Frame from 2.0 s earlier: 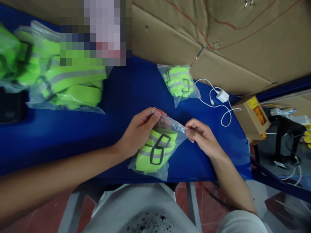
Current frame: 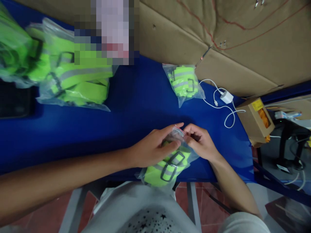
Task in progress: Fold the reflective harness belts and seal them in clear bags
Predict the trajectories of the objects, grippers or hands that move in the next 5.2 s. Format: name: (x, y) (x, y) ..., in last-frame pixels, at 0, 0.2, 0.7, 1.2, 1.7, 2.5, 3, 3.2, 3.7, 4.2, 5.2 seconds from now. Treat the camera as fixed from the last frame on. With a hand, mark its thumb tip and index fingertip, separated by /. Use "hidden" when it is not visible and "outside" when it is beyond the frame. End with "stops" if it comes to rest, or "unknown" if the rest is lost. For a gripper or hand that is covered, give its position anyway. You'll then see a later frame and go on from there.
clear bag with neon reflective belt: (168, 162) (168, 165) (167, 162) (166, 164) (166, 165) (166, 165) (165, 167) (164, 168) (177, 138) (166, 84) (160, 75)
left hand: (182, 143)/(184, 127) (183, 150)/(185, 129) (179, 131)/(180, 132) (177, 131)/(178, 136) (175, 129)/(175, 133) (178, 133)/(177, 136) (179, 135)/(178, 139) (177, 137)/(177, 140) (181, 137)/(176, 109) (165, 74)/(151, 57) (95, 53)/(79, 17)
right hand: (181, 136)/(184, 140) (179, 139)/(183, 143) (182, 138)/(182, 139) (180, 138)/(179, 138) (180, 138)/(180, 139) (182, 140)/(183, 141) (179, 140)/(180, 141) (179, 141)/(180, 142) (206, 121)/(200, 119) (195, 127)/(188, 123) (180, 130)/(176, 130)

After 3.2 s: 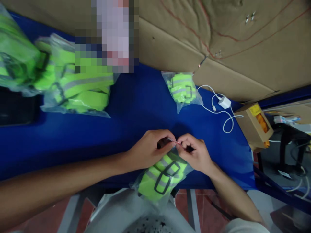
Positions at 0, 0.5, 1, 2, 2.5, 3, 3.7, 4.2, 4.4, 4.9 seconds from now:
clear bag with neon reflective belt: (163, 175) (175, 144) (165, 91) (159, 83) stops
clear bag with bunched neon reflective belt: (16, 57) (16, 57) (16, 57) (16, 57) (13, 33) (171, 119) (162, 125) (162, 121) (162, 123) (155, 126)
left hand: (176, 143)/(176, 146) (179, 143)/(175, 115) (164, 81)/(151, 66) (97, 66)/(84, 34) outside (165, 142)/(176, 146) (170, 139)/(161, 144) unknown
right hand: (177, 147)/(178, 148) (204, 127)/(198, 124) (193, 133)/(186, 128) (179, 135)/(175, 135) (177, 132)/(176, 132) (195, 109)/(177, 109) (172, 143)/(175, 139) (170, 127)/(176, 130) (177, 136)/(182, 127) (169, 106)/(176, 114)

